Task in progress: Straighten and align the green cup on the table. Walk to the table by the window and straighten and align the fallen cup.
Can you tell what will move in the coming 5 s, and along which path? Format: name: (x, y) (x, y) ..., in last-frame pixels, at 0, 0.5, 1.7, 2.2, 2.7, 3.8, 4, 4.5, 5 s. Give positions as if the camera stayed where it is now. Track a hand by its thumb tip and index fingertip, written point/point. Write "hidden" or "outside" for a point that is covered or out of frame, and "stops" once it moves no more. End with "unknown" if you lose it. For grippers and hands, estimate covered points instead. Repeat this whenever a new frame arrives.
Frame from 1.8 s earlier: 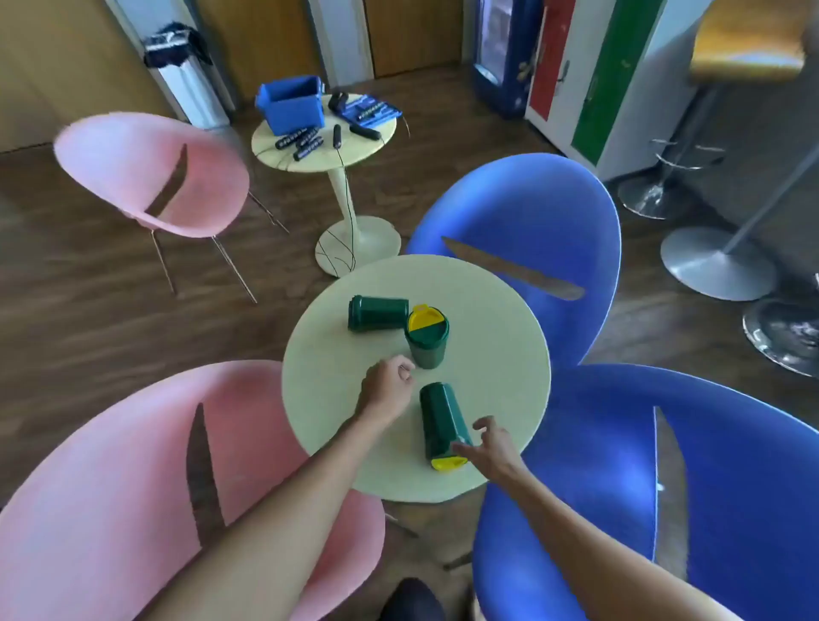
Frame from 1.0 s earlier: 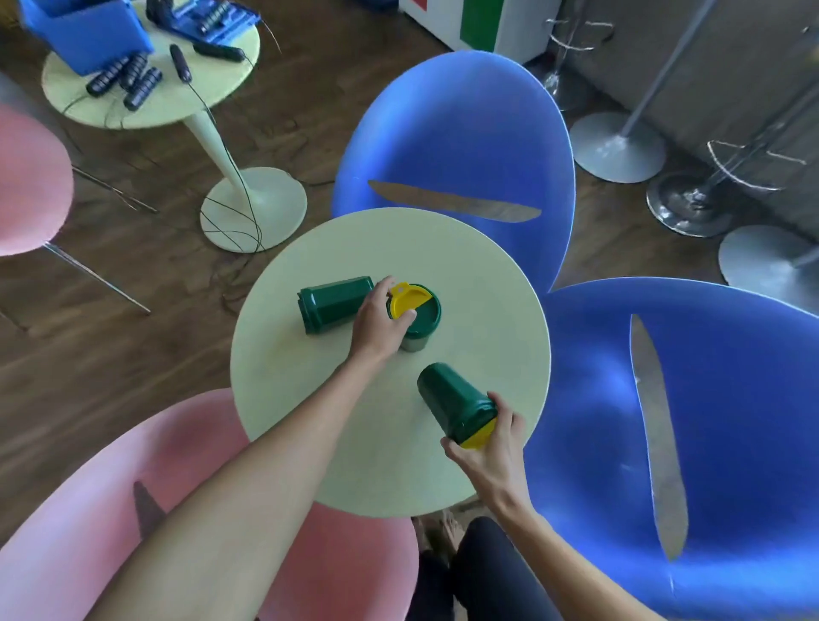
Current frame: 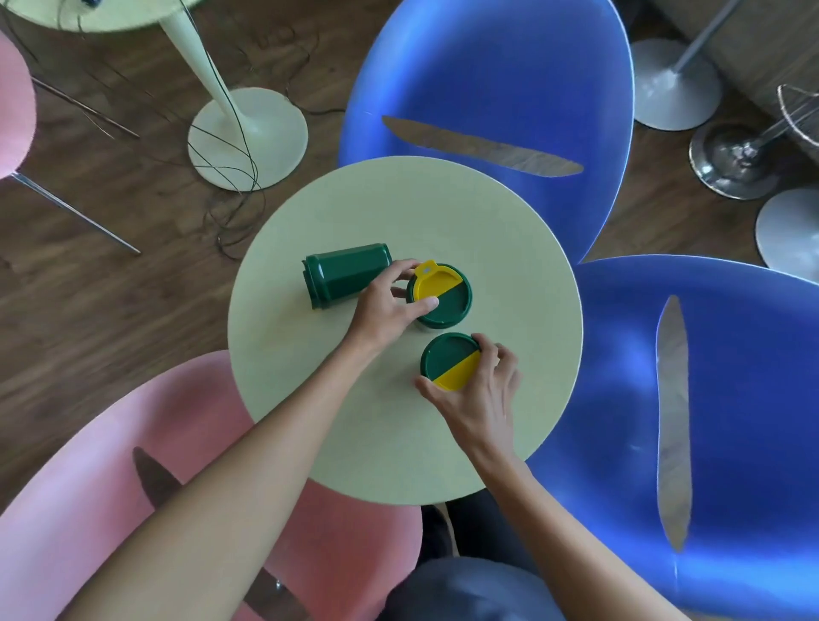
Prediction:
green cup with yellow lid flap: (347, 274) (352, 272) (358, 320) (381, 320) (382, 328) (382, 332) (381, 330) (381, 330) hidden
left hand: (438, 301)/(424, 267) (343, 309)/(318, 253) (362, 319)/(330, 330) (376, 323)/(362, 310) (375, 338)/(371, 303) (354, 340)/(360, 328) (395, 370)/(402, 362) outside outside
right hand: (417, 379)/(473, 333) (417, 381)/(472, 333) (418, 381)/(471, 335) (417, 380)/(471, 334) (422, 385)/(474, 330) (460, 384)/(479, 349) (507, 399)/(505, 378) outside outside

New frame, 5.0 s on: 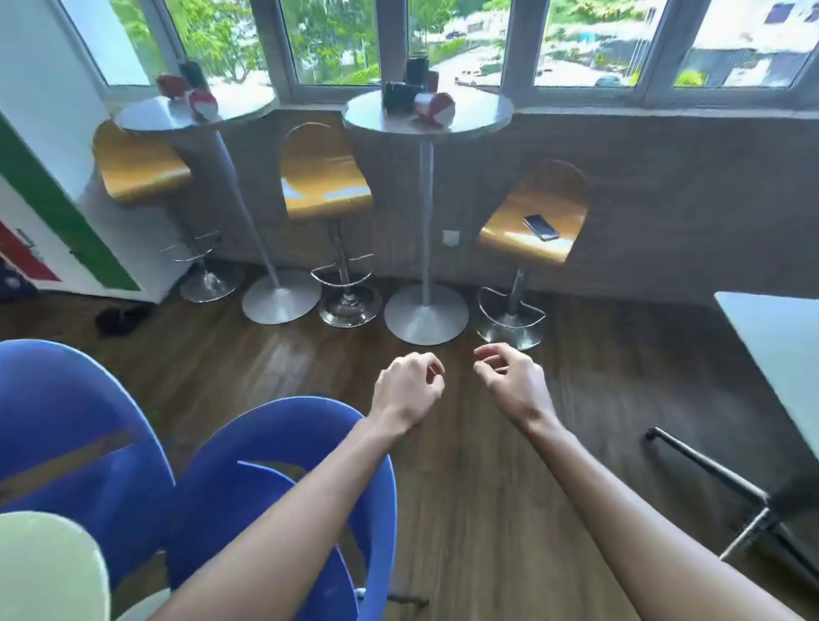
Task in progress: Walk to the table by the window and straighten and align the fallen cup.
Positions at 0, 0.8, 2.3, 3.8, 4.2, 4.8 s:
dark green cup with yellow lid flap: (401, 99) (401, 99) (394, 80) (404, 86) stops
red cup with white lid flap: (435, 108) (435, 108) (431, 95) (432, 84) stops
left hand: (437, 376)/(441, 375) (434, 130)/(437, 129) (396, 83)/(380, 66) (409, 102)/(397, 86) stops
right hand: (478, 366)/(473, 359) (465, 118)/(468, 114) (423, 112)/(446, 86) (417, 99)/(438, 90) (423, 97)/(440, 90) (428, 45)/(435, 47)

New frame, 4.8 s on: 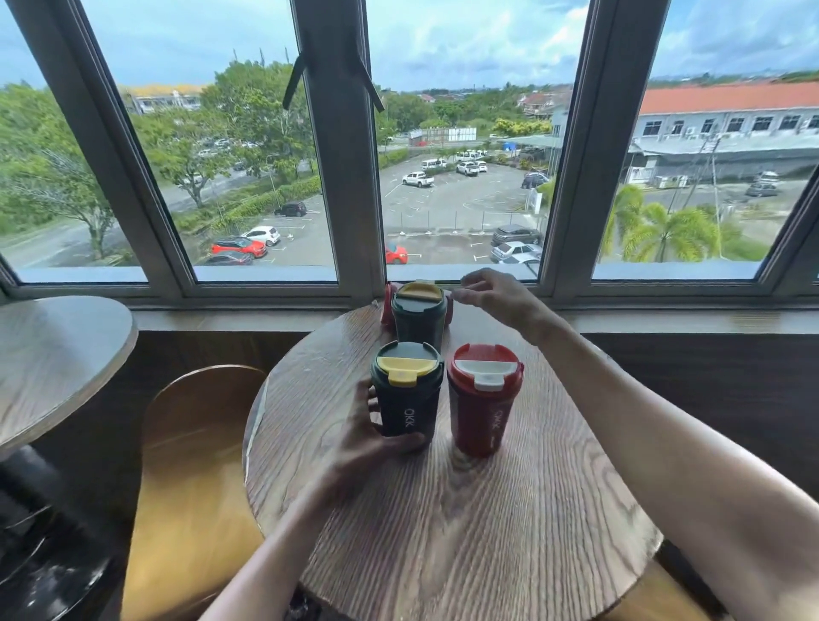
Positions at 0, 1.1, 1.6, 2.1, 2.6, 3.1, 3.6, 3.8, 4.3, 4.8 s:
dark green cup with yellow lid flap: (420, 312) (473, 322) (475, 324) (474, 332) (474, 332) (475, 329) stops
red cup with white lid flap: (390, 306) (390, 306) (390, 306) (390, 306) (419, 305) (413, 318) (412, 320) (412, 319) (412, 325) (412, 326)
left hand: (424, 441)/(388, 388) (423, 440)/(399, 386) (419, 448)/(404, 389) (384, 306)/(374, 312) (417, 317)/(401, 293) (388, 337)/(439, 288) (396, 308)/(412, 273) (419, 313)/(408, 303) (417, 326)/(424, 313) (408, 299)/(406, 295)
right hand: (451, 295)/(460, 286) (479, 318)/(472, 312) (481, 326)/(473, 318) (475, 316)/(465, 309) (475, 320)/(462, 313) (475, 317)/(465, 312) (477, 314)/(473, 313) (477, 314)/(475, 314) (478, 315)/(475, 316) (478, 283)/(479, 285)

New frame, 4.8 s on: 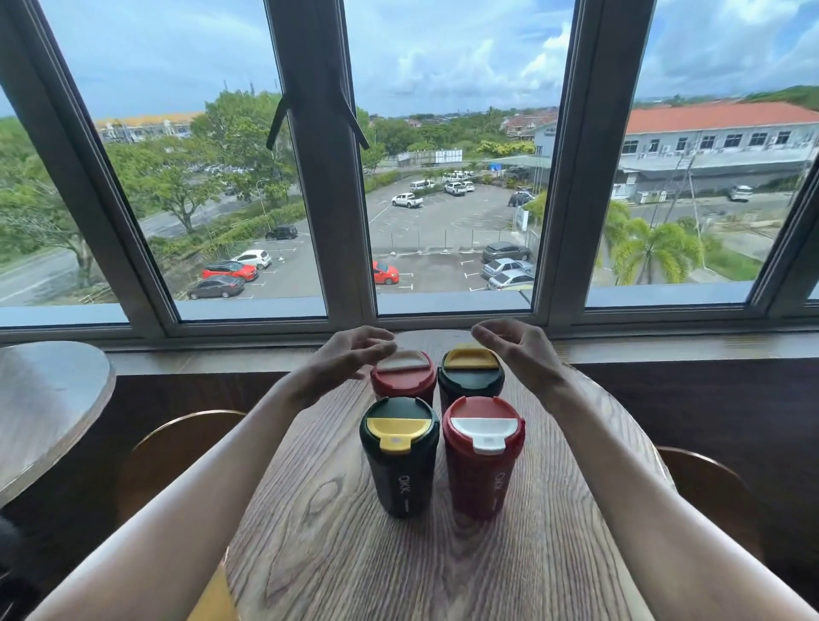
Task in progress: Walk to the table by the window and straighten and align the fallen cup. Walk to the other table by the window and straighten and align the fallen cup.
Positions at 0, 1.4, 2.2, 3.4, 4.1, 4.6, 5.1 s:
left hand: (398, 349)/(396, 342) outside outside outside outside outside outside
right hand: (471, 331)/(472, 330) outside outside outside outside outside outside

